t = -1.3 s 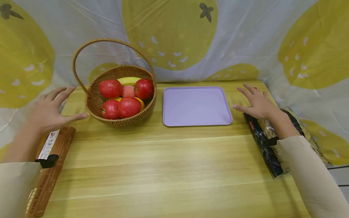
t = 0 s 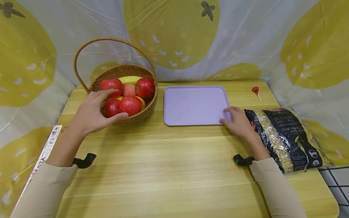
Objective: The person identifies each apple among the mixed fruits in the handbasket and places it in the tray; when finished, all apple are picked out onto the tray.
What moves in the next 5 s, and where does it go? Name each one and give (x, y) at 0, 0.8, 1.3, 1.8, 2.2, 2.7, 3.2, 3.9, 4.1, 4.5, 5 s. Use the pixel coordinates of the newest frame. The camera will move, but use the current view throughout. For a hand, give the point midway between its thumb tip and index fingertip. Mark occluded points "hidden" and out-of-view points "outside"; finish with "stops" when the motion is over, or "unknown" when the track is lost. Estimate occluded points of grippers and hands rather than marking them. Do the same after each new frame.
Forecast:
red apple: (130, 106) (130, 106) (131, 105) (132, 101) (138, 97) (167, 97) (183, 94) (183, 90) stops
left hand: (118, 103) (127, 104) (131, 103) (134, 100) (141, 96) (167, 96) (182, 93) (181, 88) stops

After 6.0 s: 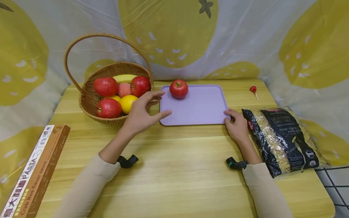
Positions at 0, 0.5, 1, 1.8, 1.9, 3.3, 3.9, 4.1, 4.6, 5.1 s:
red apple: (106, 87) (106, 87) (106, 87) (106, 85) (106, 85) (111, 85) (141, 86) (153, 86) (179, 87) (196, 87)
left hand: (163, 102) (118, 85) (104, 78) (102, 77) (102, 77) (110, 81) (140, 84) (152, 84) (178, 86) (196, 87)

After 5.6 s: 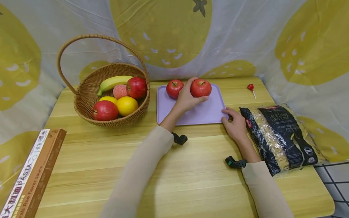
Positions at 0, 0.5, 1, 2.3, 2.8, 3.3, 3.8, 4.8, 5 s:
left hand: (199, 86) (198, 90) (196, 87) (175, 98) (137, 95) (110, 100) (110, 102) (108, 107) (109, 104)

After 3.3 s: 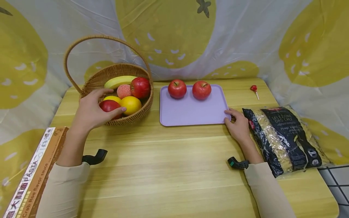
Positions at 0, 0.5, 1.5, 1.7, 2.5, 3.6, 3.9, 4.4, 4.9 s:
red apple: (110, 108) (110, 108) (113, 106) (113, 104) (122, 97) (165, 99) (176, 105) (178, 107) (177, 108)
left hand: (114, 100) (115, 102) (112, 106) (113, 103) (122, 95) (165, 97) (174, 103) (177, 106) (176, 107)

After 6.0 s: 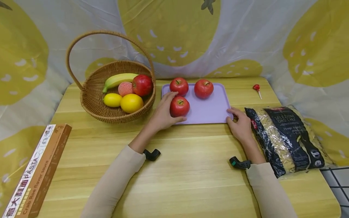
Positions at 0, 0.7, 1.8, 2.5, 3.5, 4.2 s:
left hand: (179, 105) (163, 100) (135, 79) (137, 83) stops

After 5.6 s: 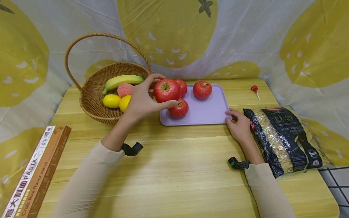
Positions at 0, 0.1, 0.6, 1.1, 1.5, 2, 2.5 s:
red apple: (167, 91) (174, 93) (195, 99) (206, 102) (207, 105) stops
left hand: (167, 91) (174, 92) (196, 97) (206, 100) (205, 102) (205, 104) (201, 103)

